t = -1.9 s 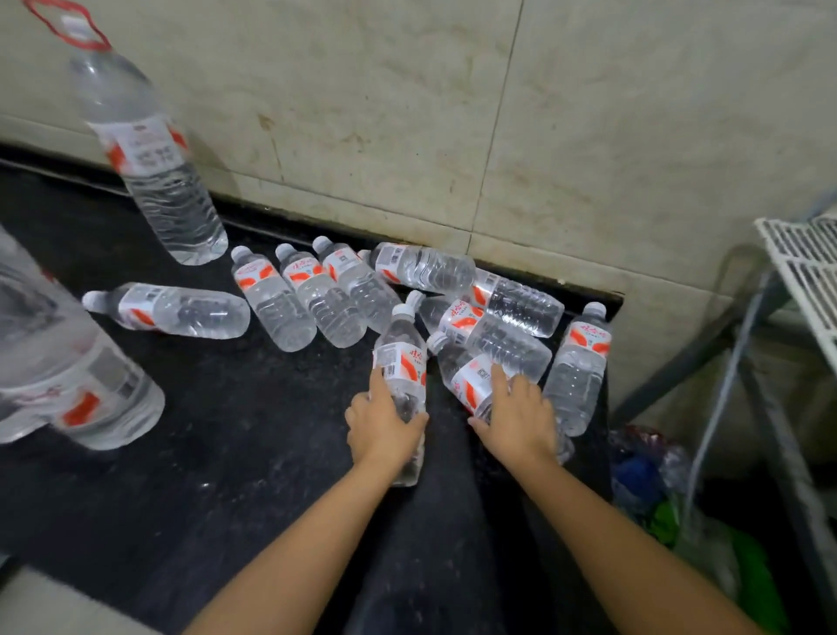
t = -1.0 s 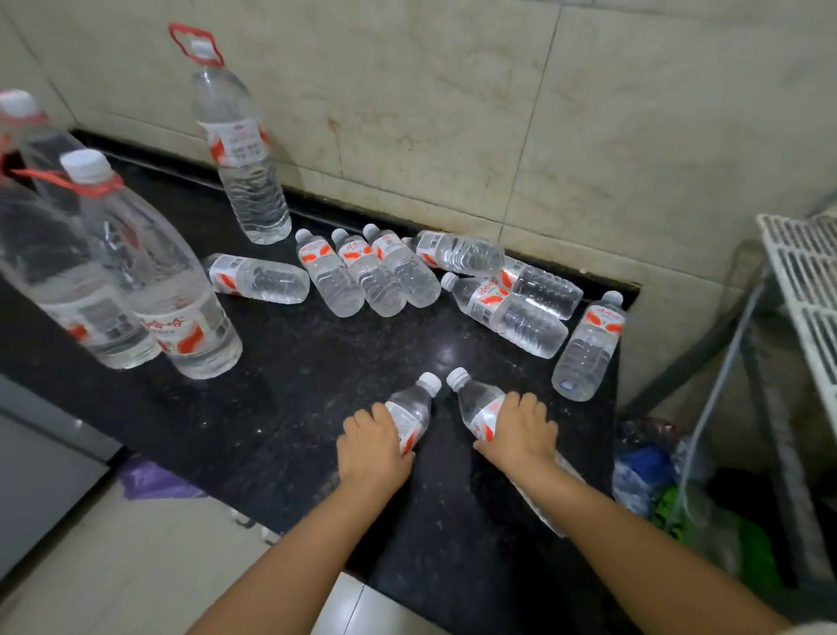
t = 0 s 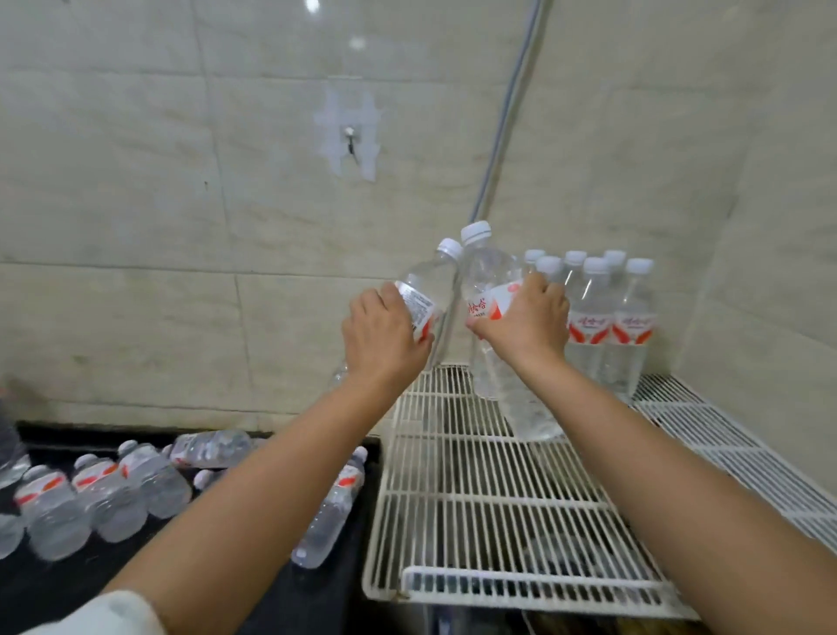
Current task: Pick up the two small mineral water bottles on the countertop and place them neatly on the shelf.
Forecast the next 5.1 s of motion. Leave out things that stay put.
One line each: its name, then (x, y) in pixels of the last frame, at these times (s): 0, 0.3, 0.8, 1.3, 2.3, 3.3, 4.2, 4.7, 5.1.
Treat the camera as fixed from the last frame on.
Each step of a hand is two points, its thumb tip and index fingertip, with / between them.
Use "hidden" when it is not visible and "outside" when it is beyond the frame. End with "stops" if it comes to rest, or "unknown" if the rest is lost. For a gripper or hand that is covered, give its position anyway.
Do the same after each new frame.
small water bottle with white cap: (399, 327) (509, 332) (526, 341) (506, 346) (514, 347) (508, 342) stops
small water bottle with white cap: (507, 333) (583, 347) (584, 344) (560, 350) stops
small water bottle with white cap: (264, 498) (264, 498) (264, 498) (264, 498) (264, 498) (264, 498) (264, 498) (254, 506) (193, 603)
small water bottle with white cap: (331, 511) (331, 511) (331, 511) (331, 511) (331, 511) (331, 511) (331, 511) (333, 501) (299, 568)
left hand: (431, 315)/(385, 288) (538, 321)/(488, 307) (555, 336)/(526, 309) (526, 346)/(508, 326) (532, 344)/(513, 331) (369, 381)/(353, 357) (236, 495)/(238, 481) (263, 487)/(276, 481) (196, 587)/(222, 598)
right hand: (463, 315)/(521, 278) (555, 326)/(601, 303) (563, 336)/(593, 304) (545, 342)/(561, 310) (548, 366)/(568, 317) (517, 339)/(519, 323) (298, 488)/(322, 465) (309, 508)/(341, 477) (275, 595)/(302, 543)

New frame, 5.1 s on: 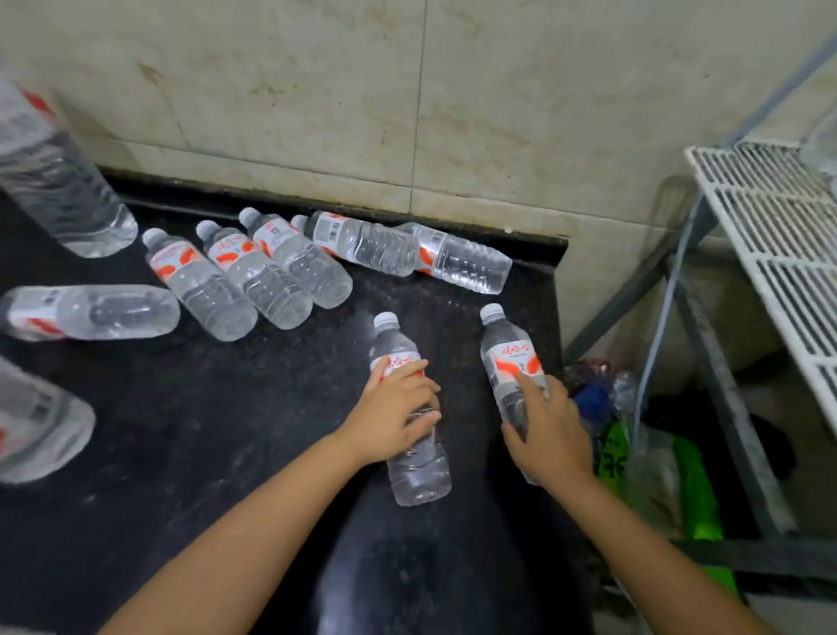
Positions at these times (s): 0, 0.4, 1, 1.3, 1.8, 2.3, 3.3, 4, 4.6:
small water bottle with white cap: (408, 411) (379, 490) (378, 494) (372, 406) outside outside outside outside outside
small water bottle with white cap: (518, 390) (496, 473) (501, 492) (522, 392) outside outside outside outside outside
left hand: (440, 413)/(439, 410) (412, 502)/(367, 414) (407, 467)/(349, 435) (409, 377)/(345, 337) outside outside outside outside outside
right hand: (502, 416)/(519, 365) (481, 494)/(504, 430) (469, 479)/(507, 427) (475, 372)/(535, 315) outside outside outside outside outside

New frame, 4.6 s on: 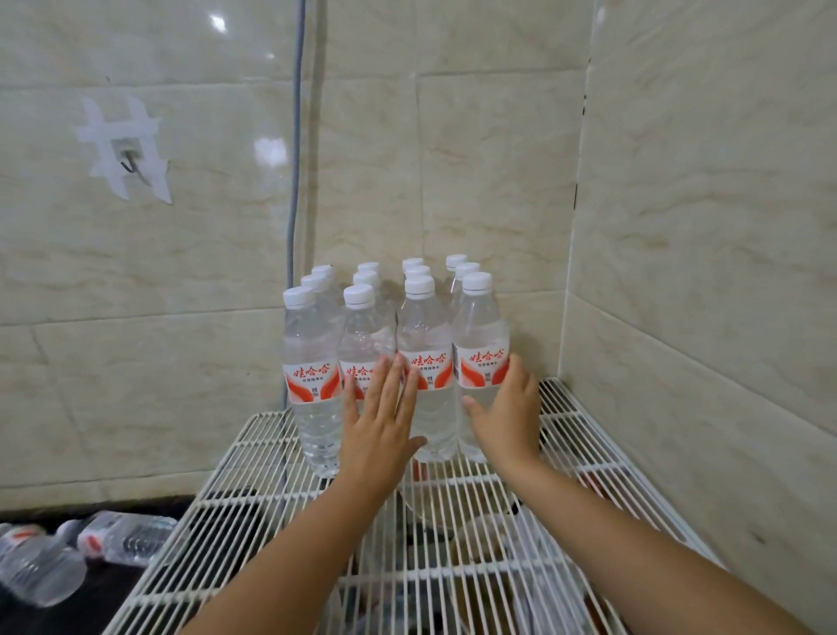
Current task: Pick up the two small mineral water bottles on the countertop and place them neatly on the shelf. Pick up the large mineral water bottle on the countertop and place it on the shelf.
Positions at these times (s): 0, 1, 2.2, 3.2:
small water bottle with white cap: (481, 367) (384, 427) hidden hidden
left hand: (421, 445)/(407, 354) outside outside unknown
right hand: (464, 392)/(503, 348) outside/(53, 541) outside outside

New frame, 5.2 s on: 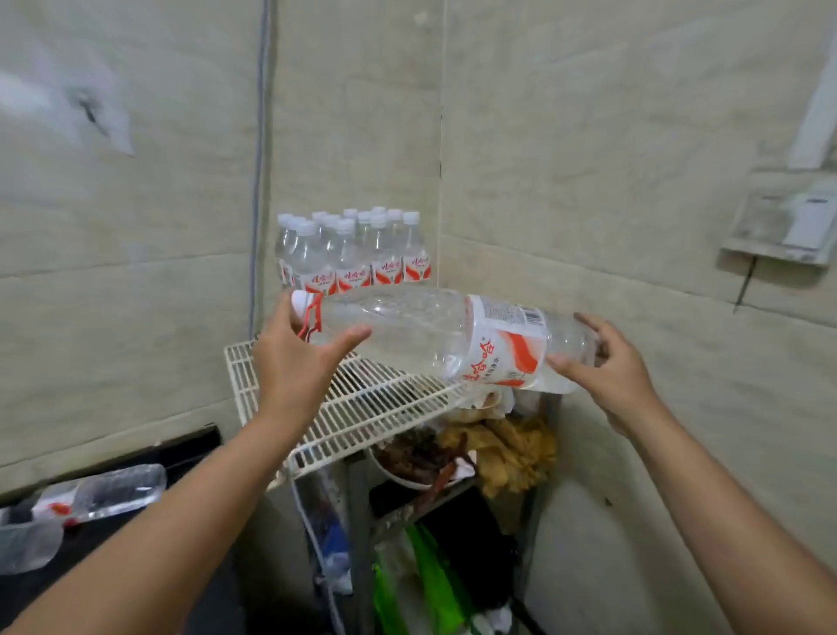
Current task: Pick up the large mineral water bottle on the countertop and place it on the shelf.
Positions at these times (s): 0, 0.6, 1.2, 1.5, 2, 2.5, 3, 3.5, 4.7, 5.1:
large water bottle with red handle: (451, 339) (441, 274) (482, 255) (477, 253) (466, 248) (439, 230) (433, 229) stops
left hand: (369, 327)/(323, 322) (428, 225)/(390, 198) (476, 193)/(455, 145) (425, 229)/(407, 195) (415, 234)/(396, 196) (404, 245)/(383, 209) (402, 245)/(384, 209) (394, 246)/(380, 208) unknown
right hand: (534, 362)/(567, 314) (480, 312)/(484, 295) (472, 275)/(502, 249) (470, 287)/(506, 257) (459, 282)/(492, 254) (433, 264)/(463, 247) (425, 258)/(456, 248) (444, 247)/(449, 245) outside outside

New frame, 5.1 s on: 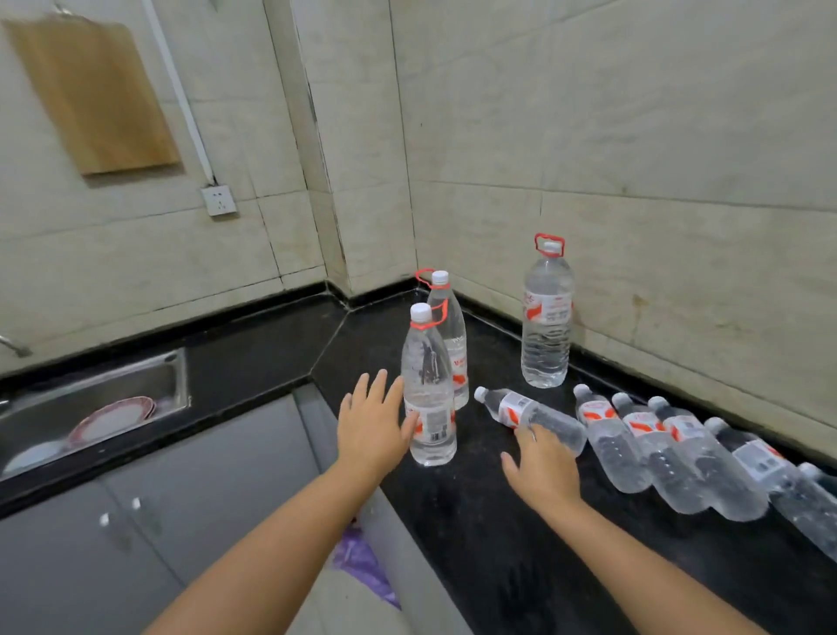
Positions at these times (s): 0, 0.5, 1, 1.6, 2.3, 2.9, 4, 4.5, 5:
large water bottle with red handle: (428, 388) (422, 374) (380, 386) (371, 407) (411, 428) outside hidden hidden hidden
left hand: (417, 403)/(398, 365) (419, 365)/(426, 312) (339, 353)/(329, 335) (323, 401)/(315, 395) (364, 405)/(360, 376) outside/(696, 627) unknown
right hand: (502, 450)/(515, 431) (454, 416)/(473, 408) (400, 409)/(426, 395) (394, 402)/(427, 389) (441, 443)/(490, 445) unknown

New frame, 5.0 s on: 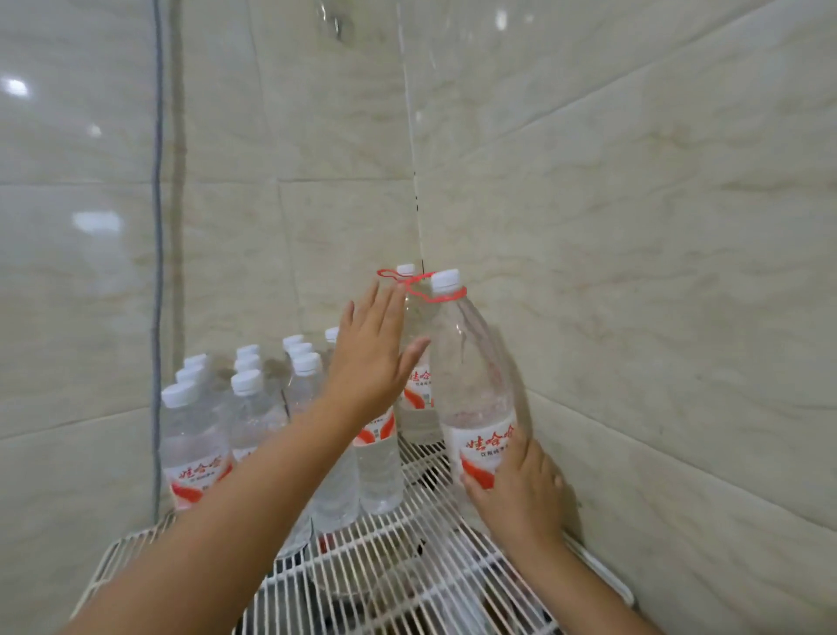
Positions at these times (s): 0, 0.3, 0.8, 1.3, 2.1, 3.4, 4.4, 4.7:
large water bottle with red handle: (473, 399) (476, 394) (467, 382) (443, 365) (460, 379) hidden hidden hidden
left hand: (437, 330)/(399, 282) (379, 395)/(342, 337) (358, 416)/(326, 375) (361, 430)/(324, 370) outside/(70, 591) unknown
right hand: (448, 524)/(510, 464) (467, 462)/(523, 399) (466, 446)/(501, 395) (441, 430)/(470, 385) (259, 562)/(277, 486) unknown

